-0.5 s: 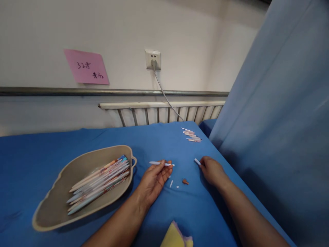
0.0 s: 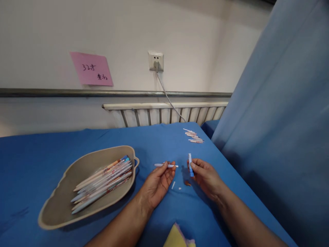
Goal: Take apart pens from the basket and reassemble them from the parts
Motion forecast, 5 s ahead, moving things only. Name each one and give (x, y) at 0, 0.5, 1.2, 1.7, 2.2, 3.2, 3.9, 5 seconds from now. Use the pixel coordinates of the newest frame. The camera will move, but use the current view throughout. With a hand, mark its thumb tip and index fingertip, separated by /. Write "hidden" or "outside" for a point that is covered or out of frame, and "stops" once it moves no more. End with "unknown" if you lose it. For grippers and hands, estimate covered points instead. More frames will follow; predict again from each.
light blue pen front barrel with refill: (163, 165) (164, 168) (163, 166) (162, 165) (164, 167) (167, 166) (182, 177) (178, 189)
blue-topped pen rear barrel: (191, 165) (191, 165) (188, 169) (184, 169) (183, 172) (180, 174) (192, 165) (191, 163)
left hand: (169, 164)/(170, 164) (173, 167)/(172, 166) (171, 165)/(171, 164) (171, 164)/(170, 163) (177, 168)/(175, 167) (175, 166)/(175, 166) (184, 174)/(185, 184) (186, 180)/(185, 186)
right hand: (191, 164)/(188, 165) (190, 165)/(194, 164) (188, 166)/(186, 167) (186, 172)/(178, 167) (187, 176)/(180, 171) (184, 174)/(184, 182) (188, 168)/(185, 168) (186, 166)/(187, 175)

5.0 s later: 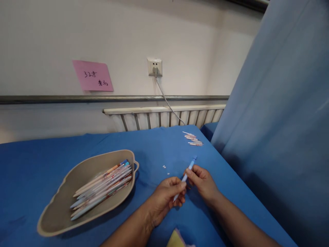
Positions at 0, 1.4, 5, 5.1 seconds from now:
left hand: (186, 183)/(185, 189) (183, 179)/(185, 186) (181, 176)/(181, 170) (182, 177)/(182, 173)
right hand: (186, 169)/(187, 178) (187, 171)/(183, 170) (183, 176)/(181, 179) (183, 176)/(180, 180)

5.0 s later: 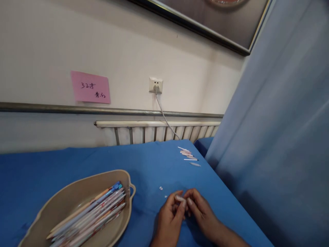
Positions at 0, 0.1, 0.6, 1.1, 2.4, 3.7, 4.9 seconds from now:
pink patterned pen rear barrel: (179, 198) (179, 200) (171, 201) (177, 196) (177, 197) hidden (172, 202)
translucent gray pen front barrel: hidden hidden (184, 212) hidden hidden hidden (185, 199)
white pen refill: (190, 160) (190, 160) (190, 160) (190, 160) (182, 162) (197, 193) (204, 179)
left hand: (185, 202)/(183, 193) (186, 202)/(185, 198) (180, 197)/(179, 207) (182, 198)/(181, 205) (182, 199)/(181, 206) unknown
right hand: (188, 201)/(184, 205) (187, 202)/(184, 206) (190, 162)/(190, 161) unknown

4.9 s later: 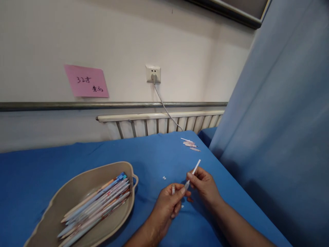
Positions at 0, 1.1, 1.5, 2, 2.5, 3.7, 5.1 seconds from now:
pink patterned pen rear barrel: (173, 190) (178, 194) (177, 192) (175, 191) hidden (167, 194) (166, 191)
translucent gray pen front barrel: (186, 187) (189, 204) (186, 203) (184, 204) (178, 199) (173, 187) (175, 188)
white pen refill: (194, 172) (191, 189) (191, 190) (189, 192) (178, 188) (172, 183) (172, 183)
left hand: (185, 187)/(186, 190) (190, 194)/(193, 195) (189, 192)/(192, 191) (187, 189)/(190, 189) (179, 183)/(181, 186) (168, 177)/(171, 177) (171, 178)/(173, 178)
right hand: (189, 174)/(189, 179) (189, 173)/(185, 176) (189, 173)/(186, 175) (187, 177)/(183, 176) (187, 176)/(183, 177) (188, 175)/(189, 183) (185, 185)/(190, 189)

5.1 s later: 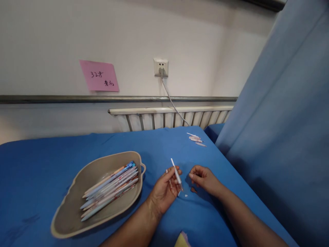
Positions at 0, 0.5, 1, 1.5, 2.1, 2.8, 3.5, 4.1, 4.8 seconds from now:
pink patterned pen rear barrel: (170, 179) (180, 184) (198, 164) (201, 164) (196, 171) (195, 168) stops
translucent gray pen front barrel: (178, 178) (188, 195) (188, 196) (185, 194) (186, 193) (184, 184) (188, 178) (187, 175) (189, 179)
white pen refill: (175, 169) (190, 181) (191, 181) (191, 180) (190, 182) hidden hidden hidden hidden
left hand: (175, 168)/(177, 168) (192, 183)/(191, 186) (195, 183)/(195, 187) (194, 181)/(195, 184) (193, 180)/(194, 182) (187, 174)/(189, 179) (189, 178)/(188, 184) (187, 174)/(188, 182) (191, 180)/(190, 184)
right hand: (188, 175)/(192, 179) (187, 182)/(185, 179) (205, 159)/(202, 162) (208, 156)/(206, 161) (200, 162)/(199, 167) (193, 170)/(191, 170) (195, 169)/(191, 168) (194, 166)/(191, 167) (193, 167)/(191, 170)

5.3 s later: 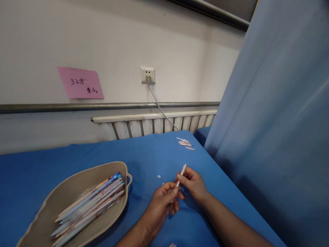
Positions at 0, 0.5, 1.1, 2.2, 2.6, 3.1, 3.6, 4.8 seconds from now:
pink patterned pen rear barrel: (182, 173) (190, 166) (191, 167) (184, 173) (182, 176) stops
translucent gray pen front barrel: (176, 187) (176, 192) (172, 196) (175, 198) (177, 197) (176, 197) (169, 183) (166, 177)
white pen refill: hidden (181, 181) (175, 184) (178, 185) (184, 178) (190, 173) (185, 175) (181, 181)
left hand: (179, 186)/(180, 190) (180, 188)/(182, 188) (176, 183)/(179, 184) (178, 185)/(181, 186) (180, 187)/(183, 188) (180, 187)/(182, 188) (166, 176)/(166, 177) (171, 178)/(171, 176)
right hand: (178, 176)/(178, 179) (189, 165)/(187, 170) (186, 169)/(189, 172) (178, 177)/(178, 180) (186, 167)/(187, 174) (192, 162)/(194, 169) (179, 176)/(180, 183) (175, 182)/(176, 195)

